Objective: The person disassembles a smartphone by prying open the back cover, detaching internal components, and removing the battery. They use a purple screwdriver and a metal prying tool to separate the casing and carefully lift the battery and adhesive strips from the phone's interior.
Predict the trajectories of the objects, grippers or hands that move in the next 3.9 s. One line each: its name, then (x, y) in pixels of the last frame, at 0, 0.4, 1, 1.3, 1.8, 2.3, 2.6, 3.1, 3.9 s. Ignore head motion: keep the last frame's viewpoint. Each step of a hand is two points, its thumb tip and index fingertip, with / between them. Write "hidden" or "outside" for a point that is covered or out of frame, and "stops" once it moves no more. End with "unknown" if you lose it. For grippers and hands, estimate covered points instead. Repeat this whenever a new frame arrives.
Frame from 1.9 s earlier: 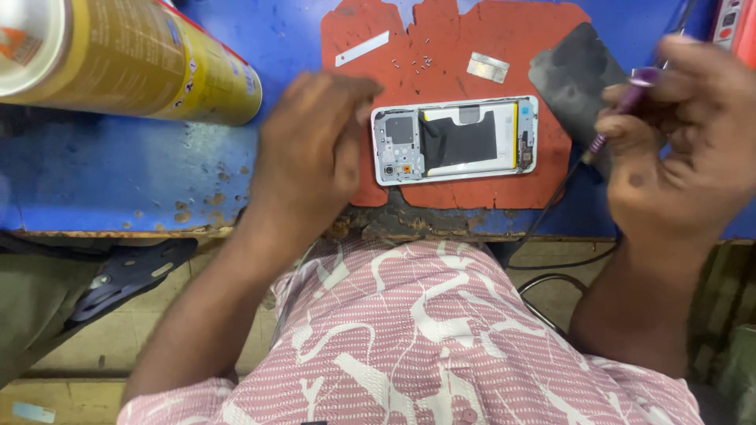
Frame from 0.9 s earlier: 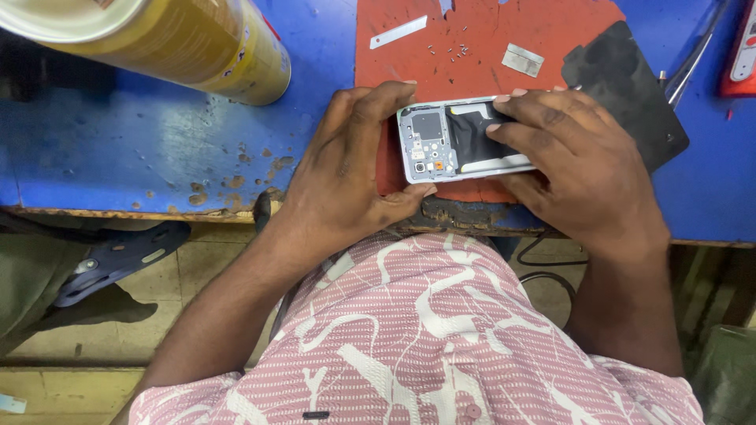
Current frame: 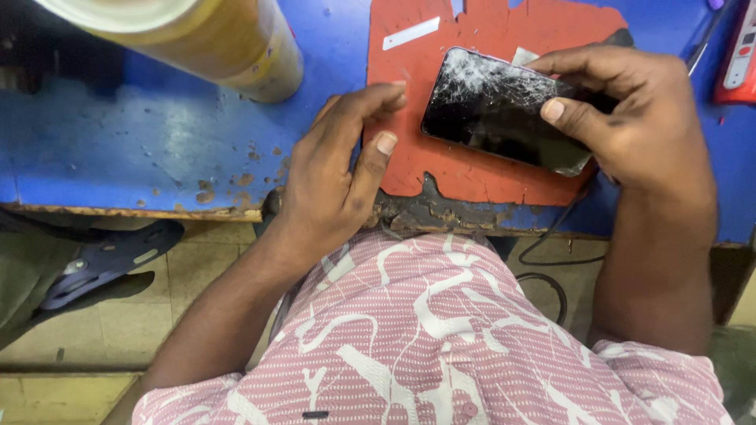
smartphone with cracked screen and open back: (514, 112) (514, 103) (532, 87) (546, 90) (377, 127) (245, 123) (206, 123) (172, 113) (253, 85)
small SIM ejector pin: hidden hidden hidden hidden hidden (68, 87) (51, 97) (34, 98) (91, 102)
left hand: (391, 135)/(393, 92) (327, 168)/(328, 155) outside outside (39, 87)/(11, 85) (58, 94)/(28, 86) (40, 104)/(17, 98) (34, 104)/(1, 95) (87, 103)/(55, 87)
right hand: (549, 111)/(540, 70) (548, 103)/(549, 66) (566, 107)/(551, 80) (578, 110)/(556, 88) (411, 155)/(428, 85) (278, 141)/(260, 95) (241, 140)/(222, 86) (212, 130)/(189, 77) (287, 129)/(291, 43)

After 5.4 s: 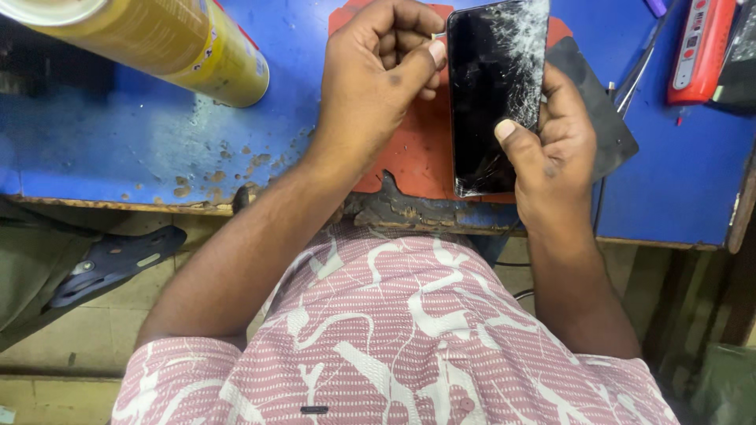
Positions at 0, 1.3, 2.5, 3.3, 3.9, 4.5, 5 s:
smartphone with cracked screen and open back: (497, 99) (539, 75) (447, 99) (445, 97) (570, 110) (458, 93) (468, 101)
right hand: (501, 122)/(515, 70) (530, 103)/(570, 46) (511, 166)/(563, 118) (506, 167)/(543, 142) (572, 112)/(623, 72) (514, 141)/(547, 102) (513, 150)/(546, 117)

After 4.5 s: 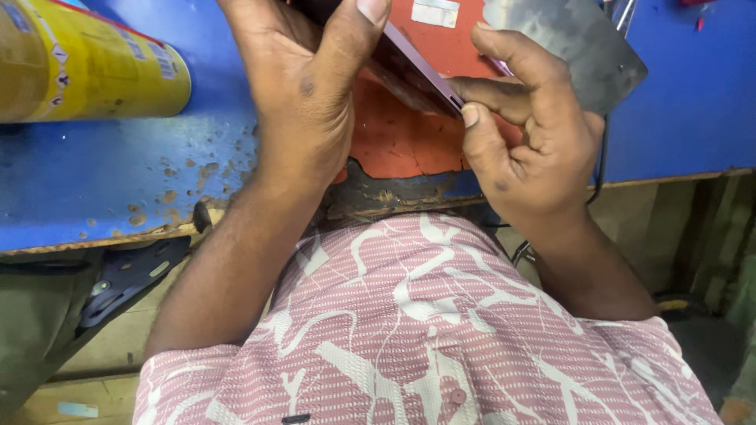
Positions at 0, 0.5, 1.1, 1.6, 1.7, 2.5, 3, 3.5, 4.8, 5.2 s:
smartphone with cracked screen and open back: (390, 53) (403, 60) (391, 50) (383, 34) (387, 34) (459, 79) (497, 117) (449, 118) (381, 79) (398, 90)
left hand: (372, 6)/outside (399, 16)/outside (417, 37)/outside (426, 55)/outside (441, 67)/outside (456, 112)/(471, 47) (464, 130)/(505, 60) (497, 135)/(530, 59) (385, 56)/(329, 31) (391, 82)/(358, 38)
right hand: (474, 99)/(500, 43) (476, 109)/(505, 63) (463, 98)/(505, 53) (454, 59)/outside (451, 51)/outside (539, 88)/(627, 4) (556, 110)/(636, 11) (544, 86)/outside (471, 117)/(498, 57) (425, 95)/(459, 29)

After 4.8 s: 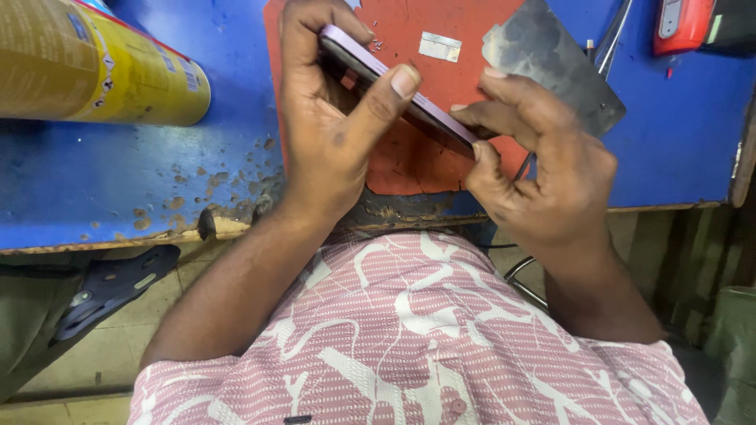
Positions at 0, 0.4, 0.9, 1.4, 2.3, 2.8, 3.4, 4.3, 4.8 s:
smartphone with cracked screen and open back: (402, 94) (419, 104) (416, 108) (410, 102) (391, 129) (392, 154) (376, 155) (383, 167) (386, 168)
purple screwdriver: (507, 100) (507, 100) (507, 100) (507, 100) (507, 100) (507, 100) (513, 107) (417, 174) (411, 174)
black film over the phone battery: hidden hidden hidden hidden (404, 136) (402, 169) (389, 165) (396, 193) (398, 195)
left hand: (407, 75)/(358, 50) (414, 96)/(384, 57) (432, 123)/(400, 69) (449, 136)/(363, 23) (429, 201)/(349, 68) (401, 235)/(342, 113) (386, 216)/(322, 55) (394, 236)/(346, 84) (398, 235)/(348, 86)
right hand: (479, 132)/(508, 79) (442, 110)/(478, 53) (438, 102)/(443, 80) (440, 115)/(453, 59) (470, 136)/(500, 92) (502, 148)/(513, 143) (531, 130)/(544, 99) (414, 188)/(423, 130) (404, 185)/(411, 120)

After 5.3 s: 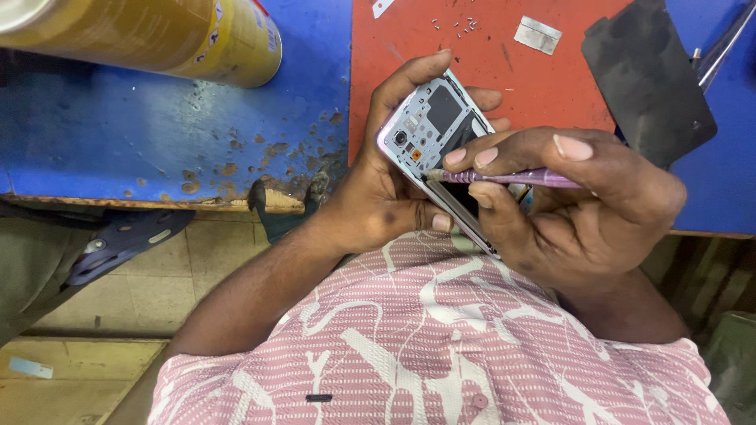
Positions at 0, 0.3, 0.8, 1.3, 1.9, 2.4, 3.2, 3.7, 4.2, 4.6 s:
smartphone with cracked screen and open back: (458, 162) (458, 163) (457, 162) (460, 165) (455, 175) (454, 153) (448, 97) (464, 104) (460, 103) (454, 110)
purple screwdriver: (517, 178) (489, 185) (491, 175) (527, 181) (574, 93) (581, 104) stops
black film over the phone battery: (465, 194) (463, 166) (460, 167) (469, 189) (464, 187) (464, 162) hidden hidden hidden (467, 113)
left hand: (462, 234)/(428, 68) (463, 232)/(431, 64) (462, 236)/(428, 68) (461, 233)/(429, 64) (438, 247)/(419, 44) (452, 223)/(409, 27) (483, 130)/(390, 25) (499, 137)/(398, 30) (496, 142)/(398, 31) (483, 165)/(396, 33)
right hand: (478, 189)/(548, 122) (458, 216)/(502, 151) (467, 209)/(526, 136) (511, 184)/(560, 129) (565, 105)/(582, 57) (523, 176)/(554, 108) (525, 136)/(541, 94) (513, 128)/(572, 91) (504, 130)/(583, 93) (494, 152)/(555, 113)

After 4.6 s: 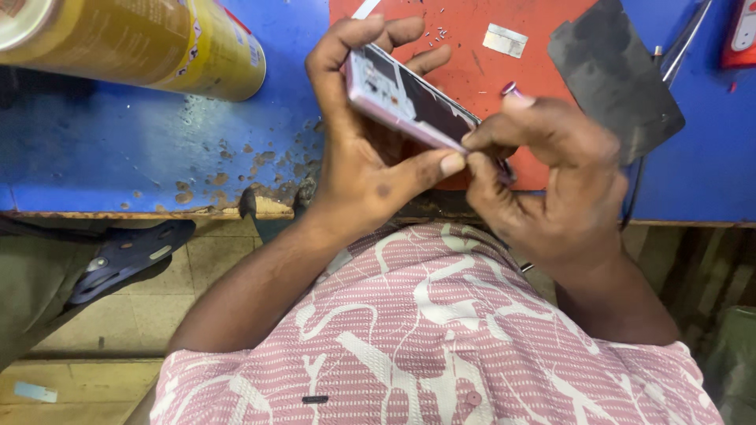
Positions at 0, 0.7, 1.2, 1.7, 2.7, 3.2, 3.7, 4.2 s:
smartphone with cracked screen and open back: (428, 112) (433, 133) (425, 135) (435, 149) (441, 203) (441, 207) (440, 208) (430, 211)
black film over the phone battery: (439, 114) (450, 151) (438, 150) (437, 153) (449, 142) (468, 140) (460, 131) (454, 124)
left hand: (460, 164)/(367, 44) (438, 204)/(385, 103) (428, 205)/(380, 93) (431, 209)/(401, 87) (364, 104)/(447, 111) (365, 88)/(451, 106) (369, 89)/(453, 108) (370, 83)/(454, 111)
right hand: (471, 151)/(517, 110) (499, 154)/(515, 153) (468, 187)/(467, 160) (463, 175)/(473, 160) (486, 110)/(490, 98) (442, 158)/(441, 133) (433, 155)/(452, 134) (429, 154)/(447, 124)

